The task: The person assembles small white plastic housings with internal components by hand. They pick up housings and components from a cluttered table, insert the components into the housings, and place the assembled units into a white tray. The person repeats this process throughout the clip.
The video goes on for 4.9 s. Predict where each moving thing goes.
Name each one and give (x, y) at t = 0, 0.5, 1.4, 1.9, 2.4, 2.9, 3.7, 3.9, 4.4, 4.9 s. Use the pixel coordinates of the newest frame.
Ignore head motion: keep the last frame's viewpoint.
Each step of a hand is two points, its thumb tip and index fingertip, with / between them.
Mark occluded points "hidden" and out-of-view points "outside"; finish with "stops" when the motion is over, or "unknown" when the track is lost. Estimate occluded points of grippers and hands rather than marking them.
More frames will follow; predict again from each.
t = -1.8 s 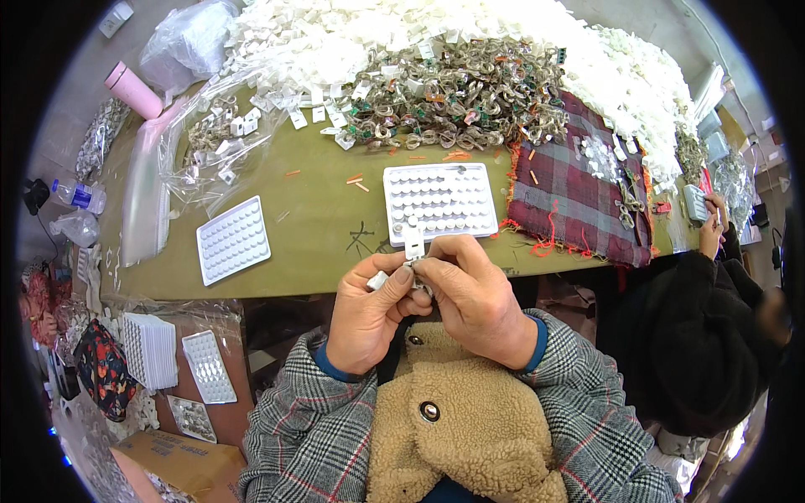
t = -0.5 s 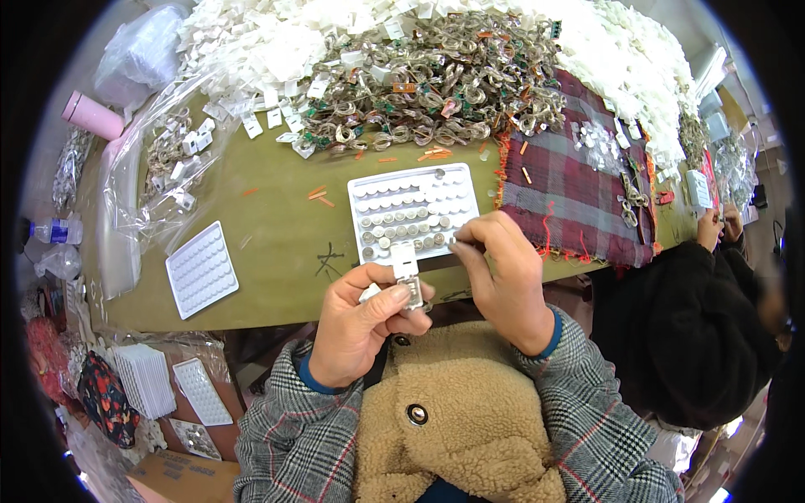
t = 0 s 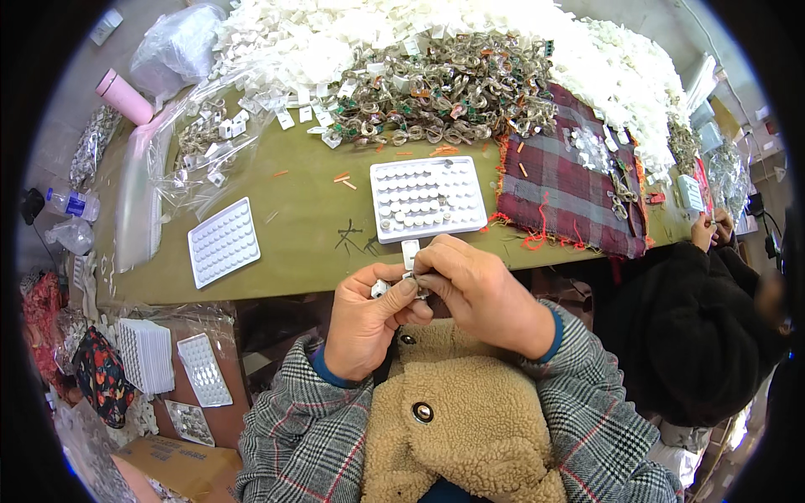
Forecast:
white hinged plastic housing with wire: (413, 264) (405, 273) (467, 278) (500, 271) (503, 284) (498, 292) (496, 295) (497, 303) (445, 278) (432, 274)
small white plastic housing: (379, 289) (370, 295) (444, 271) (479, 259) (484, 267) (476, 275) (475, 277) (474, 283) (409, 274) (392, 277)
left hand: (403, 283)/(413, 272) (401, 290)/(408, 282) (447, 254)/(469, 266) (492, 255)/(498, 259) (497, 269)/(503, 274) (494, 278)/(498, 285) (492, 279)/(497, 284) (490, 285)/(498, 290) (425, 269)/(444, 257) (422, 268)/(431, 258)
right hand: (425, 284)/(424, 271) (442, 283)/(423, 284) (480, 300)/(499, 288) (608, 216)/(610, 211) (598, 192)/(597, 178) (565, 209)/(556, 182) (556, 197)/(556, 189) (548, 192)/(551, 184) (466, 274)/(470, 263) (446, 274)/(449, 266)

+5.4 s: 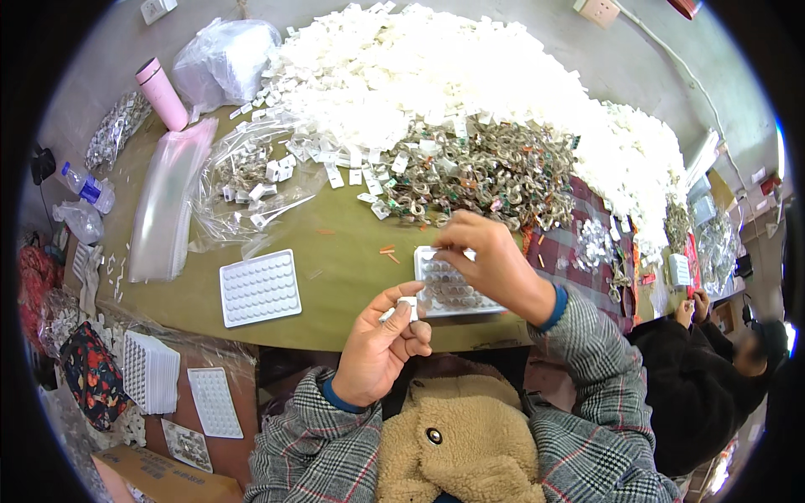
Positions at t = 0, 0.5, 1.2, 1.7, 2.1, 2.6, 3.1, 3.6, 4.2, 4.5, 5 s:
white hinged plastic housing with wire: (407, 308) (383, 308) hidden hidden hidden hidden hidden hidden hidden hidden hidden
small white plastic housing: (387, 314) (360, 303) hidden hidden hidden hidden (444, 316) (430, 312) (429, 319) (420, 331) (426, 335)
green circuit board with coiled wire: hidden (422, 182) (495, 316) (506, 305) (510, 297) (518, 307) (490, 313) (467, 306) (469, 313) (464, 322) (463, 325)
white hinged plastic housing: hidden hidden hidden hidden hidden (501, 312) (466, 300) (454, 300) (453, 307) (446, 321) (447, 323)
left hand: (403, 307)/(417, 297) (379, 282)/(396, 284) (482, 316)/(504, 307) (368, 126)/(354, 126) (366, 125)/(357, 116) (497, 321)/(496, 311) (473, 321)/(475, 299) (460, 317)/(459, 296) (460, 324)/(460, 301) (466, 336)/(454, 315) (466, 335)/(455, 313)
right hand: (444, 256)/(439, 246) (427, 190)/(432, 186) (498, 316)/(487, 316) (510, 311)/(505, 301) (512, 301)/(510, 293) (517, 311)/(518, 297) (497, 321)/(494, 308) (477, 334)/(476, 305) (469, 328)/(476, 318) (476, 340)/(484, 321) (474, 338)/(479, 330)

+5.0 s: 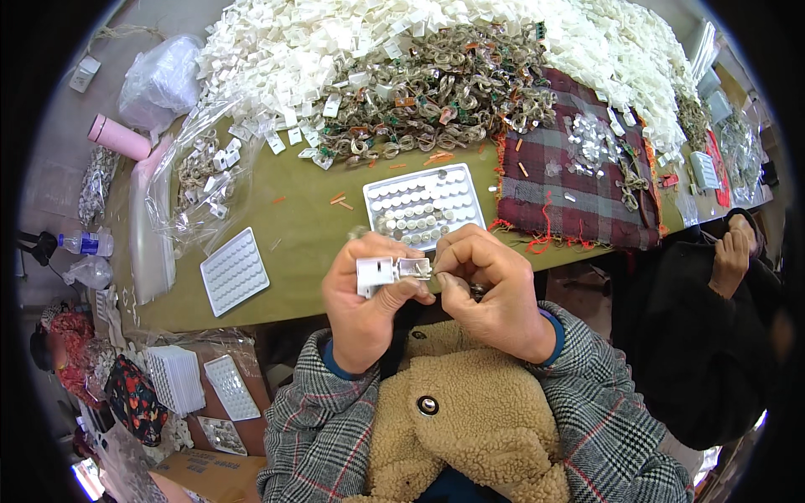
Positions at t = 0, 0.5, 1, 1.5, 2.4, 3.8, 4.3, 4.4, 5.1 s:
small white plastic housing: (365, 289) (376, 293) (377, 277) (375, 302) (374, 304) (369, 301) (333, 271) (332, 268) (342, 280)
green circuit board with coiled wire: (415, 268) (425, 268) (417, 266) (423, 281) (421, 278) (410, 292) (373, 268) (372, 264) (382, 270)
white hinged plastic housing: (389, 270) (403, 272) (397, 258) (400, 280) (401, 282) (403, 277) (361, 252) (361, 248) (372, 254)
left hand: (413, 282)/(400, 257) (429, 280)/(409, 266) (392, 260)/(414, 248) (425, 289)/(410, 273) (425, 290)/(406, 276) (400, 290)/(405, 284) (354, 261)/(372, 246) (356, 257)/(373, 244) (365, 272)/(379, 248)
right hand: (439, 281)/(441, 271) (445, 280)/(451, 269) (433, 281)/(434, 285) (443, 289)/(444, 285) (444, 286)/(446, 282) (425, 309)/(419, 298) (459, 179)/(448, 164) (456, 183)/(447, 169) (463, 224)/(456, 212)

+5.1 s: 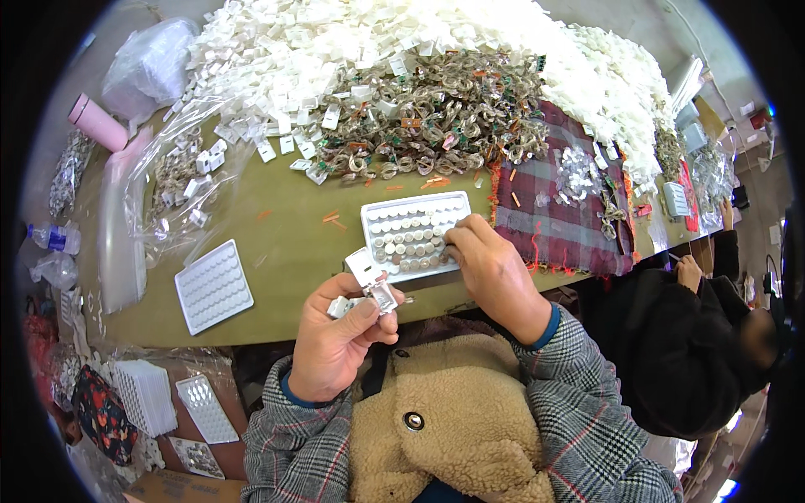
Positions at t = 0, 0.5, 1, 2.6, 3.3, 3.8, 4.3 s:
small white plastic housing: (340, 307) (370, 330) (365, 334) (361, 279) (405, 274) (446, 289) (490, 305)
white hinged plastic housing: (372, 280) (405, 303) (397, 303) (407, 268) (446, 255) (459, 312) (511, 317)
left hand: (366, 300)/(378, 275) (394, 322)/(403, 303) (390, 325)/(400, 309) (392, 263)/(404, 260) (445, 279)/(447, 275) (435, 291)/(459, 289) (505, 306)/(504, 304)
right hand: (455, 251)/(450, 239) (424, 324)/(419, 314) (413, 335)/(403, 316) (412, 299)/(407, 268) (439, 260)/(448, 254) (471, 344)/(490, 334) (563, 226)/(566, 220)

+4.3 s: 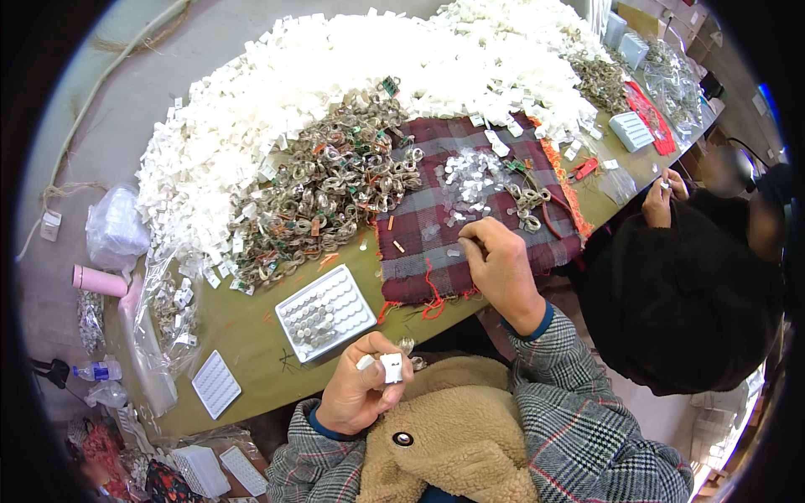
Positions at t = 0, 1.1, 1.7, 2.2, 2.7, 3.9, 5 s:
small white plastic housing: (365, 362) (362, 398) (364, 407) hidden hidden (251, 310) (348, 354)
white hinged plastic housing: (391, 367) (395, 377) (397, 383) (237, 336) hidden hidden hidden
left hand: (370, 363)/(391, 354) (374, 381)/(385, 355) (383, 388)/(391, 365) (259, 322)/(255, 310) (182, 323)/(166, 286) (252, 314)/(241, 311) (351, 357)/(351, 340)
right hand: (462, 244)/(463, 238) (407, 369)/(405, 362) (412, 375)/(410, 371) (388, 351)/(381, 345) (398, 345)/(393, 340) (409, 308)/(405, 303) (376, 282)/(379, 285)

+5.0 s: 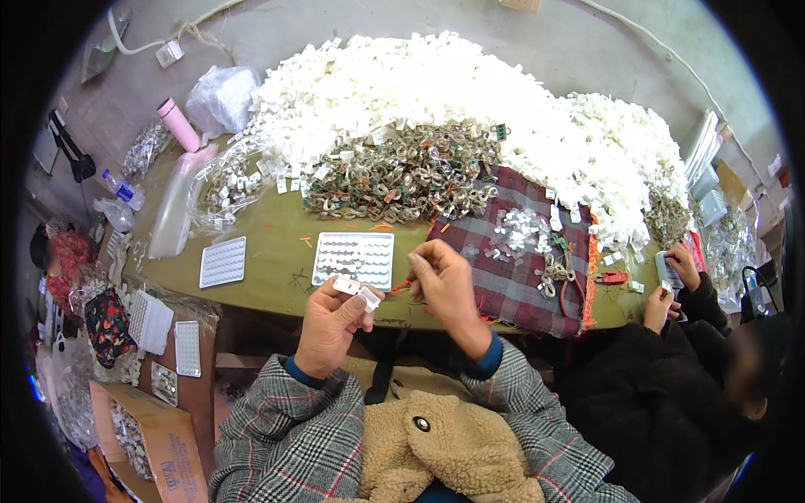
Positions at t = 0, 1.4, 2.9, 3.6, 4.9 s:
small white plastic housing: (357, 293) (292, 273) (304, 290) (298, 293) (323, 304)
green circuit board with coiled wire: hidden (346, 169) (313, 293) (310, 298) (323, 317)
left hand: (359, 296)/(366, 286) (293, 284)/(303, 274) (307, 300)/(313, 288) (312, 307)/(313, 294) (322, 322)/(330, 314)
right hand: (410, 260)/(410, 264) (352, 165)/(350, 163) (316, 294)/(318, 294) (322, 311)/(312, 293) (326, 323)/(330, 316)

